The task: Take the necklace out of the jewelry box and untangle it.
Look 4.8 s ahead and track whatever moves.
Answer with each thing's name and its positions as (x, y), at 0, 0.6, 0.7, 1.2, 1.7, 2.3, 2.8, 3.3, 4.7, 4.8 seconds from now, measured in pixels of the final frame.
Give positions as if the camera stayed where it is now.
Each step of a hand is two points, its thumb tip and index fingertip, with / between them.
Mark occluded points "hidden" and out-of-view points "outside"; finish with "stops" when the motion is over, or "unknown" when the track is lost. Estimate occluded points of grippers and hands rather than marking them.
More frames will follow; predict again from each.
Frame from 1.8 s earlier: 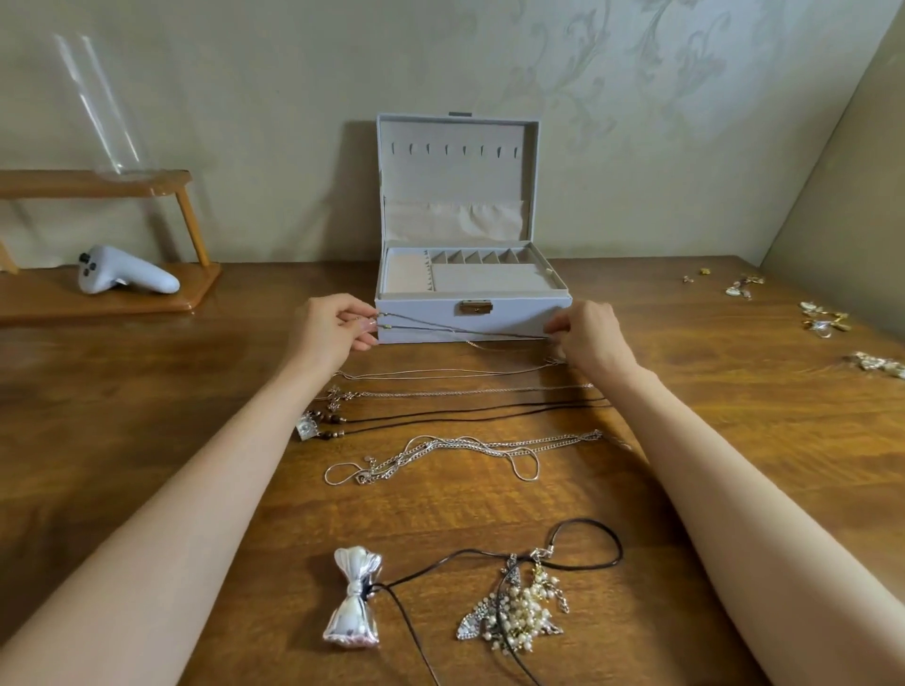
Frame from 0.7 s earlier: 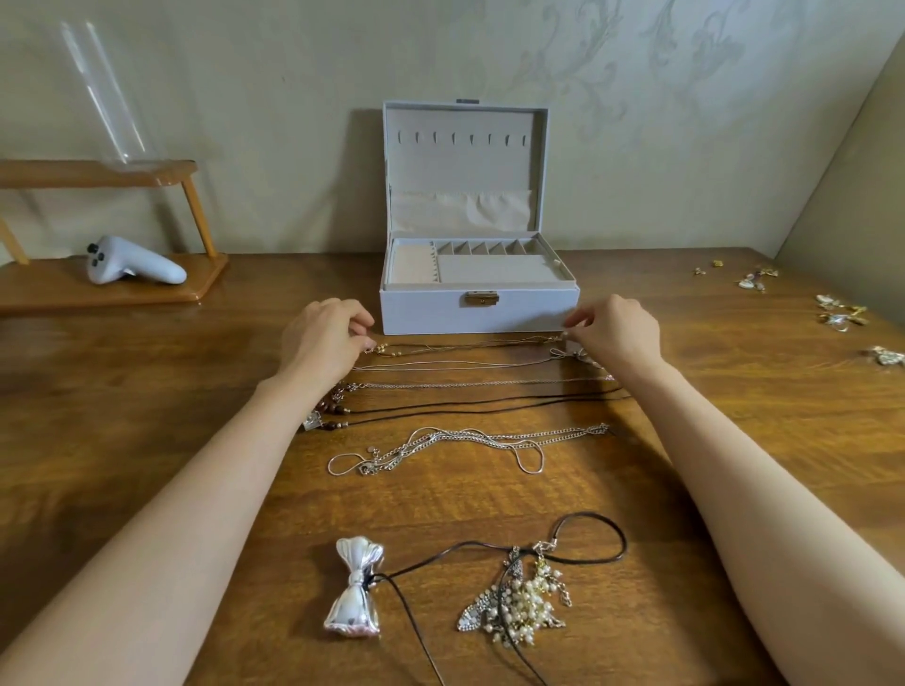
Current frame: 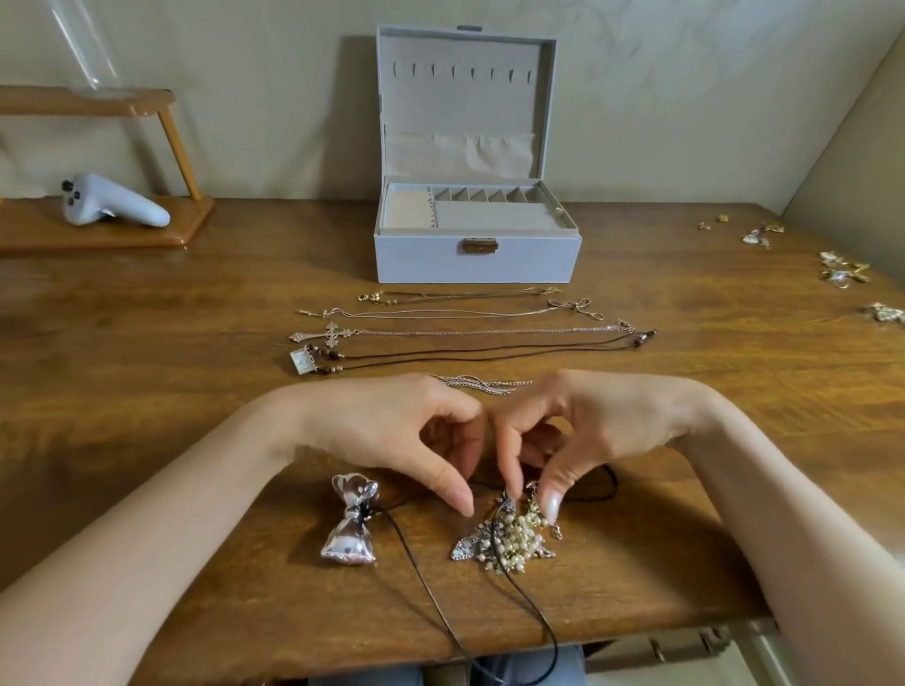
pearl bead necklace: (516, 537) (487, 414) (489, 372) (504, 344) (487, 342) (489, 331) (482, 346) (479, 337) (498, 359) (498, 368)
left hand: (485, 509)/(475, 478) (493, 461)/(523, 399) (499, 427)/(526, 377) (507, 378)/(516, 355) (480, 325)/(485, 333) (475, 323)/(476, 316) (481, 360)/(483, 323) (474, 346)/(471, 327) (507, 359)/(485, 356) (502, 371)/(493, 362)
right hand: (530, 518)/(501, 491) (500, 407)/(505, 396) (509, 366)/(522, 358) (509, 364)/(516, 337) (509, 356)/(506, 316) (531, 320)/(515, 298) (484, 352)/(504, 340) (486, 352)/(499, 342) (484, 337)/(506, 339) (488, 342)/(502, 338)

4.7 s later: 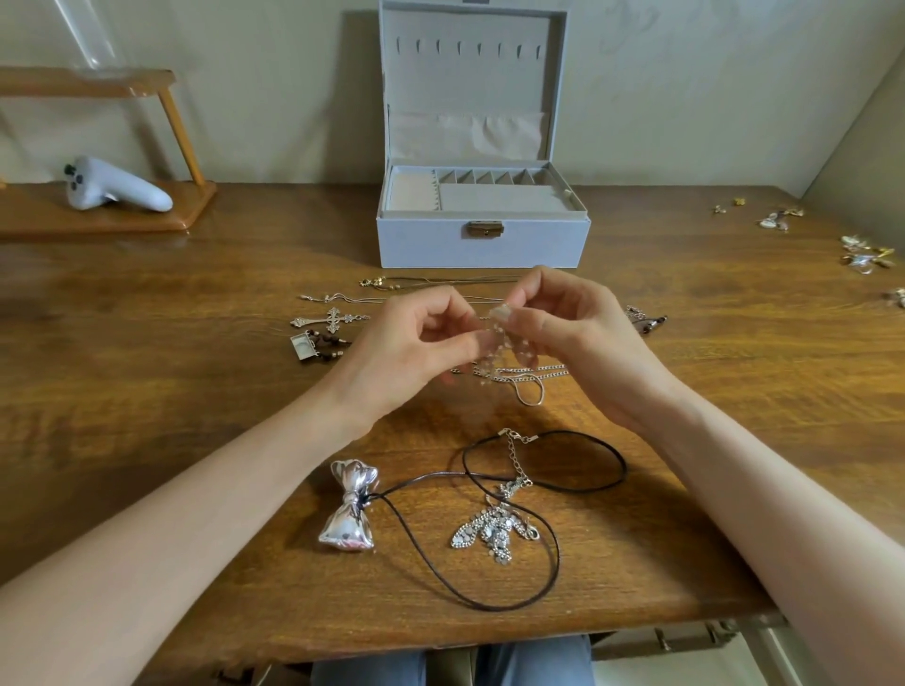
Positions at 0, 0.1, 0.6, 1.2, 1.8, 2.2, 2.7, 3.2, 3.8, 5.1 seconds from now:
pearl bead necklace: (502, 344) (503, 354) (487, 343) (473, 318) (484, 303) (479, 316) (465, 312) (490, 312) (477, 293) (485, 318)
left hand: (509, 342)/(488, 340) (504, 355)/(495, 346) (454, 282)/(453, 289) (422, 247)/(416, 253) (485, 317)/(488, 255) (460, 293)/(466, 294) (458, 259)/(486, 341) (445, 283)/(442, 311) (404, 261)/(412, 293) (412, 303)/(417, 300)
right hand: (486, 320)/(508, 322) (490, 325)/(505, 321) (514, 307)/(508, 298) (514, 323)/(515, 280) (497, 312)/(492, 329) (530, 288)/(528, 314) (504, 318)/(511, 313) (539, 277)/(568, 285) (548, 292)/(548, 267) (581, 319)/(576, 307)

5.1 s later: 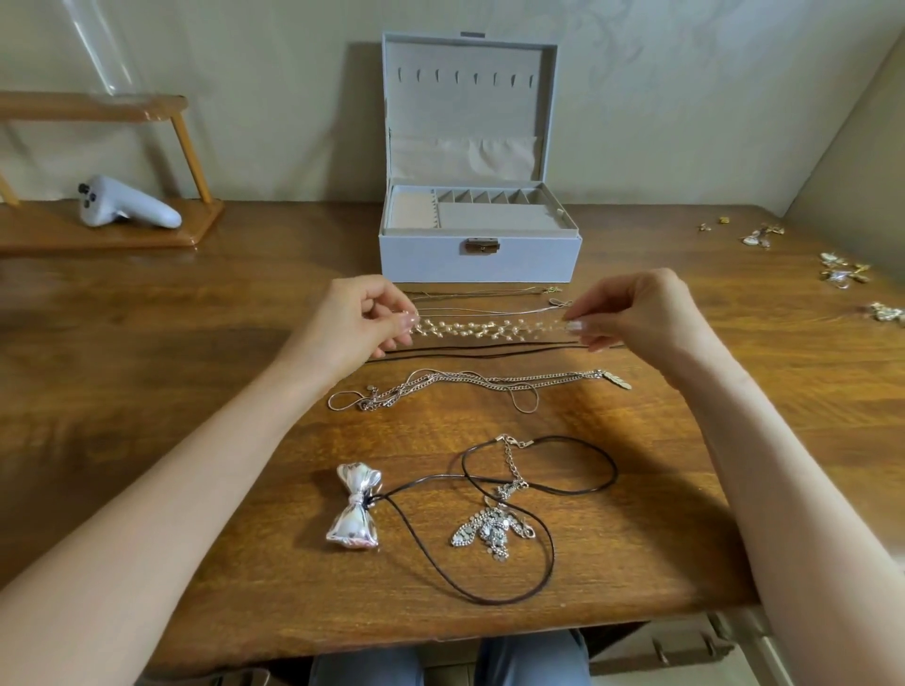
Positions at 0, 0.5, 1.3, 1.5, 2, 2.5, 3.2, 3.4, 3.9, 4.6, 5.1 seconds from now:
pearl bead necklace: (484, 328) (496, 375) (485, 369) stops
silver layered chain necklace with bar tag: (478, 380) (478, 380) (478, 380) (480, 384) (482, 403) stops
silver rhinestone necklace: (492, 525) (492, 525) (492, 525) (492, 525) (492, 525) (492, 525) (492, 525) (494, 535) (499, 450) (498, 338) (473, 350)
left hand: (414, 315)/(419, 313) (423, 374)/(420, 371) (431, 371)/(417, 353) (444, 414)/(437, 390) (448, 401)/(438, 386) (482, 481)/(478, 453) (496, 538)/(509, 494) (494, 560)/(522, 517) (500, 433)/(498, 420) (495, 361)/(475, 345) (489, 344)/(490, 338)
right hand: (573, 330)/(569, 319) (582, 377)/(572, 367) (560, 362)/(556, 350) (520, 398)/(523, 382) (526, 407)/(524, 388) (504, 471)/(501, 459) (527, 444)/(522, 431) (519, 442)/(519, 440) (509, 465)/(487, 452) (520, 391)/(503, 357) (560, 296)/(566, 313)

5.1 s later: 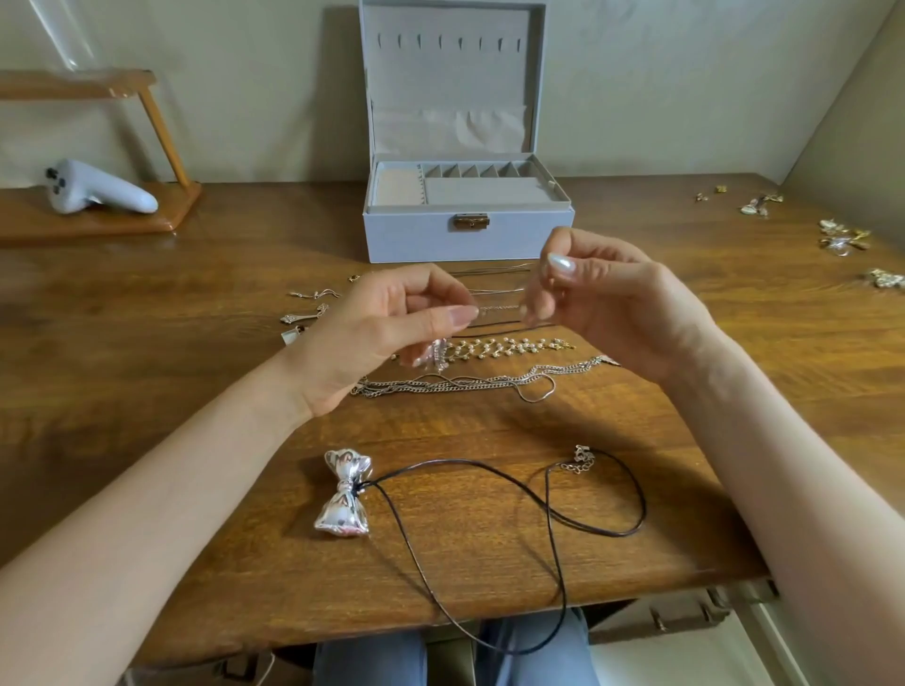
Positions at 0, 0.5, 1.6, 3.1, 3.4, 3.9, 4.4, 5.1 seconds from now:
silver rhinestone necklace: (460, 328) (466, 286) (489, 337) (457, 481) stops
black cord necklace with silver bow pendant: (351, 489) (351, 489) (351, 489) (313, 484) (288, 478) (276, 488) (353, 477) (387, 511)
left hand: (477, 321)/(477, 316) (432, 258)/(420, 296) (447, 292)/(449, 307) (364, 531)/(356, 478) (326, 529)/(326, 467) (322, 493)/(319, 460) (384, 507)/(361, 483) (415, 441)/(437, 457)
right hand: (549, 268)/(556, 286) (613, 214)/(620, 266) (578, 213)/(572, 235) (619, 451)/(641, 451) (680, 440)/(705, 444) (681, 435)/(701, 432) (502, 478)/(496, 450) (469, 358)/(469, 380)

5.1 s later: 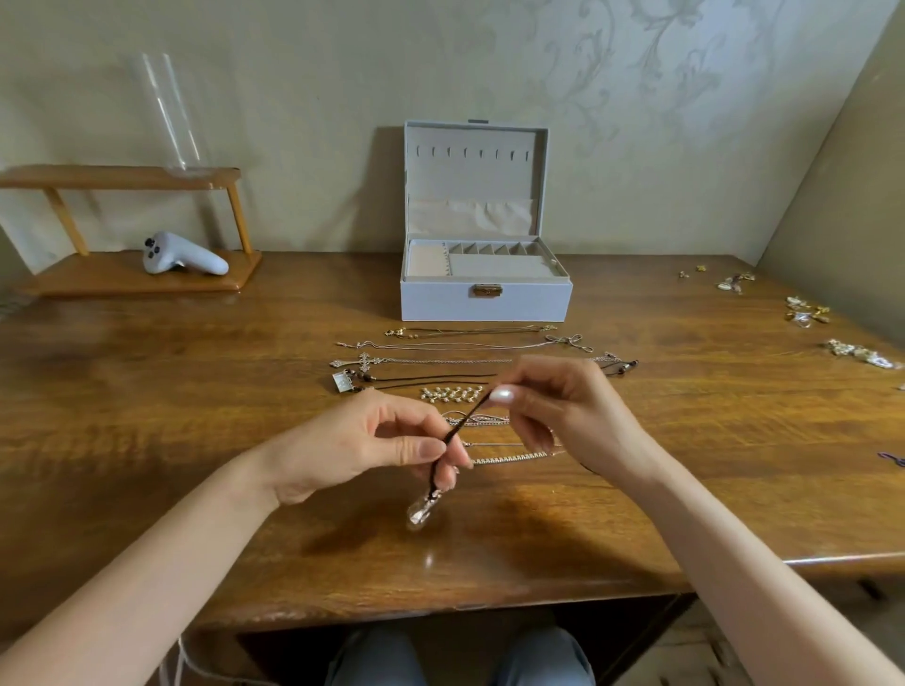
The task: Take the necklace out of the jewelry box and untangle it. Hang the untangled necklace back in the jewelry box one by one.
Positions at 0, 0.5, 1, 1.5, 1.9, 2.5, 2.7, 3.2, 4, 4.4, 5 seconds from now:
black cord necklace with silver bow pendant: (427, 505) (450, 479) (468, 476) (515, 484) (495, 462) (522, 459) (516, 462) (506, 452) (495, 402) (476, 382) (482, 336)
left hand: (451, 450)/(466, 465) (479, 435)/(476, 434) (495, 423)/(492, 429) (532, 391)/(526, 387) (513, 386)/(505, 388) (524, 436)/(538, 434) (521, 439)/(538, 435) (527, 416)/(517, 369) (505, 335)/(528, 343) (481, 329)/(505, 355) (484, 294)/(492, 308)
right hand: (491, 391)/(490, 410) (524, 360)/(527, 380) (540, 351)/(547, 371) (513, 368)/(526, 371) (524, 353)/(543, 360) (546, 323)/(562, 338) (556, 315)/(556, 327) (588, 301)/(586, 335) (512, 424)/(541, 453) (497, 435)/(537, 461) (483, 430)/(499, 446)

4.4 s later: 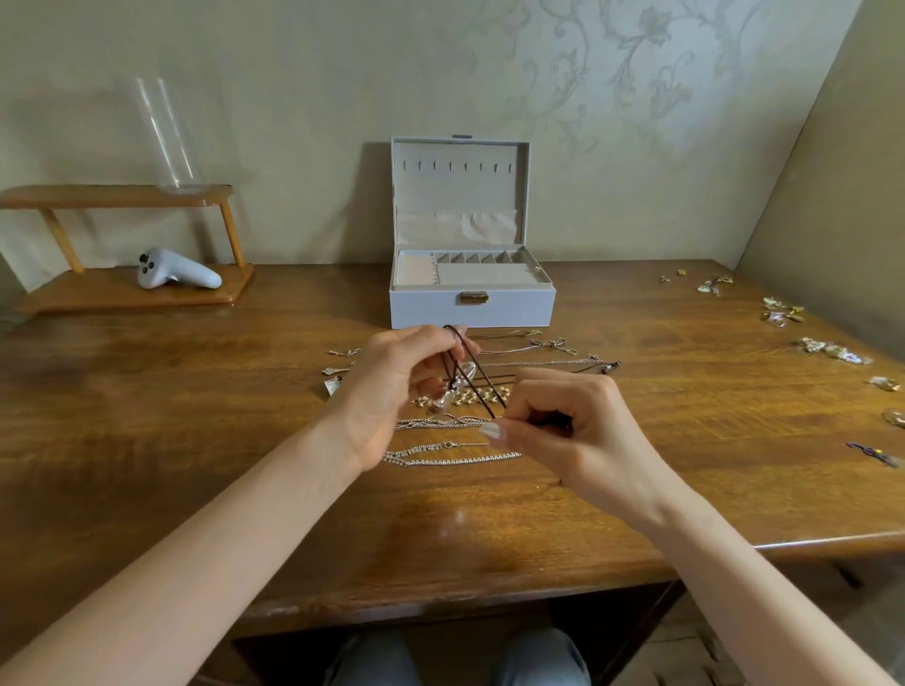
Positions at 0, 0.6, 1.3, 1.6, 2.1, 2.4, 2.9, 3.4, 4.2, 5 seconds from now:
black cord necklace with silver bow pendant: (457, 382) (463, 339) (434, 254) (432, 210) (421, 199) (421, 210) (421, 200) (409, 186) (418, 187) (416, 189)
left hand: (462, 333)/(484, 355) (464, 300)/(472, 312) (444, 207)/(442, 224) (438, 178)/(432, 187) (431, 183)/(428, 184) (428, 190)/(426, 197) (425, 185)/(421, 190) (407, 164)/(406, 171) (401, 152)/(392, 151) (396, 170)/(391, 171)
right hand: (477, 430)/(515, 454) (466, 428)/(482, 442) (492, 378)/(492, 361) (495, 253)/(493, 263) (493, 196)/(477, 195) (427, 203)/(428, 195) (428, 193)/(431, 199) (415, 158)/(410, 182) (415, 158)/(414, 171) (411, 175)/(415, 184)

